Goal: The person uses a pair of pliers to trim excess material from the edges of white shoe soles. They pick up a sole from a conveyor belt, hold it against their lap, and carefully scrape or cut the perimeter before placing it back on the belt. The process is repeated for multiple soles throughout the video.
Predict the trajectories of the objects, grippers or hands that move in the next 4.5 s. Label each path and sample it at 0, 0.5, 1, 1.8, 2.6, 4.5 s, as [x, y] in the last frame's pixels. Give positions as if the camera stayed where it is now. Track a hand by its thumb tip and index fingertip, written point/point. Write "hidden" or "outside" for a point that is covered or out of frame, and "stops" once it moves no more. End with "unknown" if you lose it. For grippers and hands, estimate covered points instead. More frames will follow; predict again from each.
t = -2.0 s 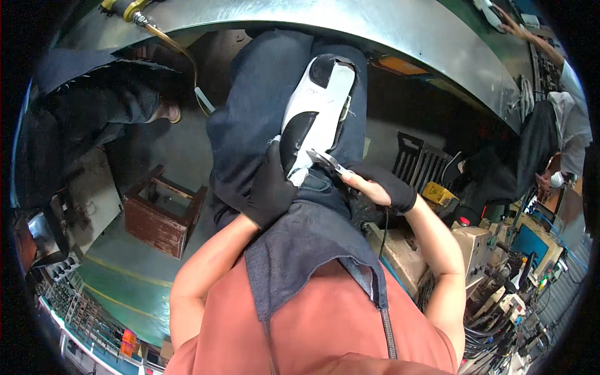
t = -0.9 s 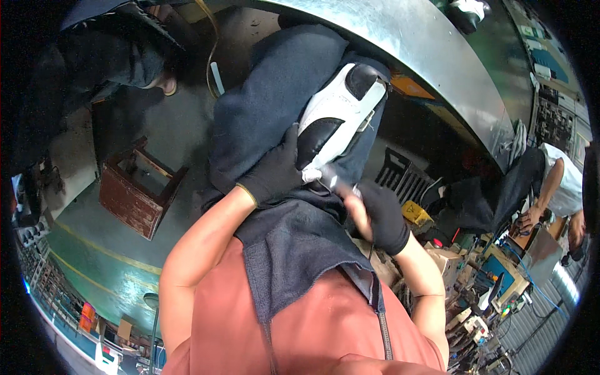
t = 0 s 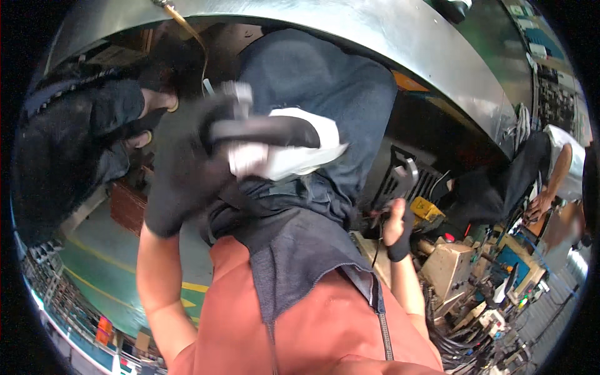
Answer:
metal pliers: [401, 186] [313, 161] [323, 138] [344, 132] [330, 168] [359, 158]
black and white shoe: [277, 142] [339, 121] [303, 94] [347, 116] [346, 107] outside
left hand: [280, 149]/[267, 94] [306, 160]/[302, 121] [284, 128]/[281, 113] [312, 91]/[329, 96] [334, 139]/[328, 94] outside
right hand: [393, 196]/[380, 206] [332, 169]/[347, 171] [340, 146]/[356, 140] [357, 146]/[346, 155] [346, 185]/[363, 174] [366, 168]/[340, 175]

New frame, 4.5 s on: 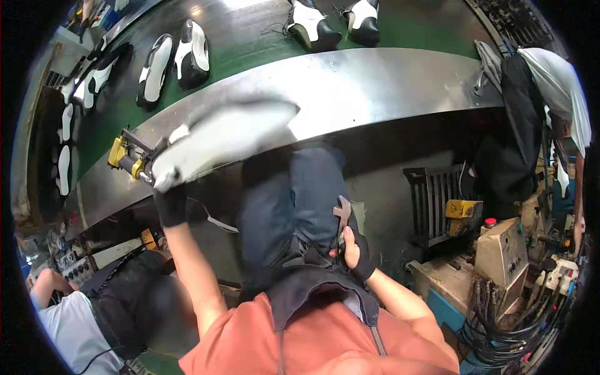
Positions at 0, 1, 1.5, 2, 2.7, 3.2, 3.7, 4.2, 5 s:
metal pliers: [342, 223] [312, 232] [306, 228] [300, 226] [295, 230] [295, 217] hidden hidden [315, 209]
black and white shoe: [228, 139] [287, 237] [283, 230] [281, 223] [279, 221] [282, 213] [280, 261] [290, 258] [302, 215]
left hand: [183, 159]/[184, 140] [259, 212]/[280, 198] [259, 199]/[279, 187] [257, 189]/[279, 184] [248, 197]/[280, 188] [262, 198]/[286, 192] [270, 270]/[289, 248] [267, 243]/[289, 228] [291, 220]/[278, 204]
right hand: [349, 228]/[335, 242] [322, 238]/[309, 243] [318, 229]/[310, 247] [307, 234]/[299, 235] [299, 237]/[287, 236] [294, 235]/[291, 231] [320, 295]/[315, 280] [321, 294]/[319, 281] [320, 206]/[310, 226]

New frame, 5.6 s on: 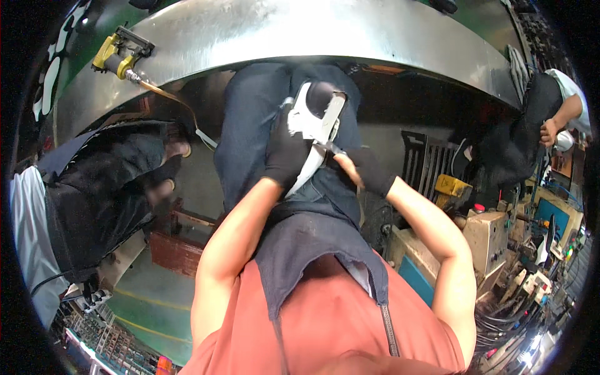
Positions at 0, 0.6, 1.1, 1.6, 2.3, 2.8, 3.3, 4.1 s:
metal pliers: [332, 150] [327, 172] [341, 167] [335, 169] [311, 167] [323, 152] [323, 147] [325, 139]
black and white shoe: [314, 131] [302, 143] [312, 131] [309, 141] [320, 129] [296, 118] [303, 126] [313, 124]
left hand: [310, 133]/[301, 109] [294, 186]/[276, 161] [312, 168]/[288, 149] [299, 194]/[273, 152] [313, 174]/[288, 139] [281, 142]/[270, 126] [274, 112]/[297, 109] [298, 119]/[299, 105]
right hand: [338, 159]/[344, 166] [336, 181]/[339, 185] [351, 187]/[356, 187] [347, 185]/[353, 187] [322, 175]/[343, 177] [338, 163]/[351, 162] [335, 158]/[338, 169] [331, 151]/[336, 147]

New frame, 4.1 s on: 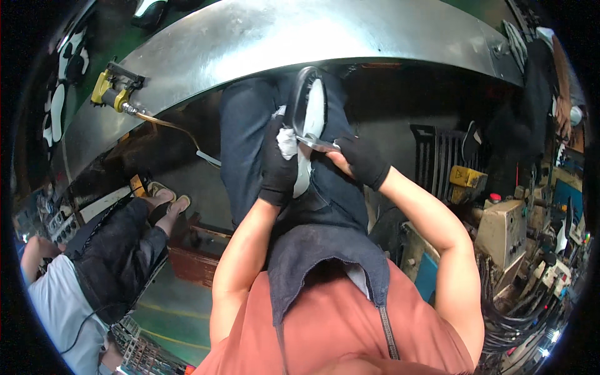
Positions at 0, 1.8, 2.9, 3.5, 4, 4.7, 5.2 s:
metal pliers: [319, 143] [354, 177] [324, 178] [317, 151] [320, 150] [310, 153] [310, 154]
black and white shoe: [306, 129] outside outside outside outside hidden hidden
black and white shoe: hidden outside [268, 165] [283, 175] [284, 151] [285, 147] [284, 142]
left hand: [289, 127]/[290, 112] [347, 21]/[350, 3] [262, 123]/[264, 112] [264, 109]/[291, 103] [273, 104]/[290, 101] [281, 106]/[296, 103] [259, 104]/[290, 104]
right hand: [326, 155]/[332, 149] [361, 179]/[347, 176] [337, 193]/[329, 206] [330, 150]/[310, 174] [333, 147]/[319, 174] [321, 155]/[302, 176] [313, 165]/[298, 166]

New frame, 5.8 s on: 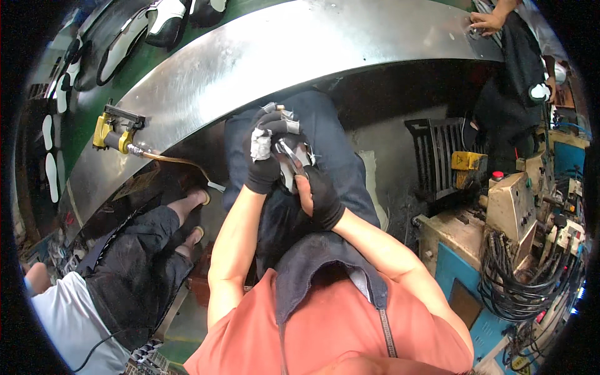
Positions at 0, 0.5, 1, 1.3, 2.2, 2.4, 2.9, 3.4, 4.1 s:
metal pliers: [296, 163] [310, 173] hidden hidden [338, 162] [334, 163] [327, 154] [350, 176] [397, 171]
black and white shoe: [292, 157] [293, 171] [302, 220] [296, 210] [312, 171] [312, 165] [299, 171] [311, 162] [247, 210]
left hand: [267, 128]/[291, 124] [266, 135]/[293, 127] [297, 200]/[298, 182] [262, 182]/[283, 164] [306, 189]/[302, 167] [313, 177]/[302, 155] [309, 155]/[274, 138] [314, 188]/[311, 178] [272, 199]/[232, 161]
right hand: [302, 177]/[299, 184] [308, 180]/[306, 196] [340, 252]/[337, 237] [339, 236]/[337, 226] [347, 167]/[354, 173] [344, 176]/[357, 175] [351, 167]/[369, 159] [358, 184]/[364, 191] [399, 181]/[396, 197]

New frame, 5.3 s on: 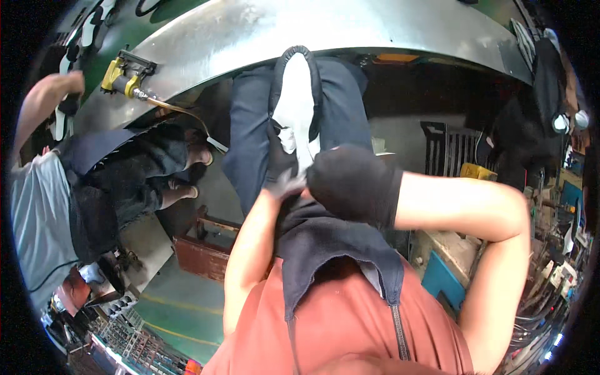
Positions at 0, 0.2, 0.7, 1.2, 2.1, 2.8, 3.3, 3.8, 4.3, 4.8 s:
metal pliers: [292, 184] [332, 136] [336, 127] [367, 138] [361, 158] [358, 155] [349, 139] [315, 149] [308, 129] [307, 140]
black and white shoe: [295, 111] [303, 117] [318, 117] [310, 121] outside outside outside outside hidden hidden
black and white shoe: hidden hidden hidden hidden outside outside [277, 144] [295, 145] [293, 129] [290, 134]
left hand: [294, 134]/[273, 119] [290, 120]/[296, 108] [308, 114]/[303, 100] [294, 115]/[303, 109] outside outside [253, 108]/[254, 94] [265, 103]/[292, 98] [279, 89]/[297, 85] [254, 87]/[296, 88]
right hand: [318, 184]/[338, 166] [345, 144]/[356, 143] [354, 136]/[368, 135] [376, 151]/[384, 153] [362, 166]/[351, 178] [359, 164]/[347, 172] [358, 161]/[354, 174] [336, 155]/[313, 175] [313, 150]/[315, 158] [317, 138]/[309, 164]

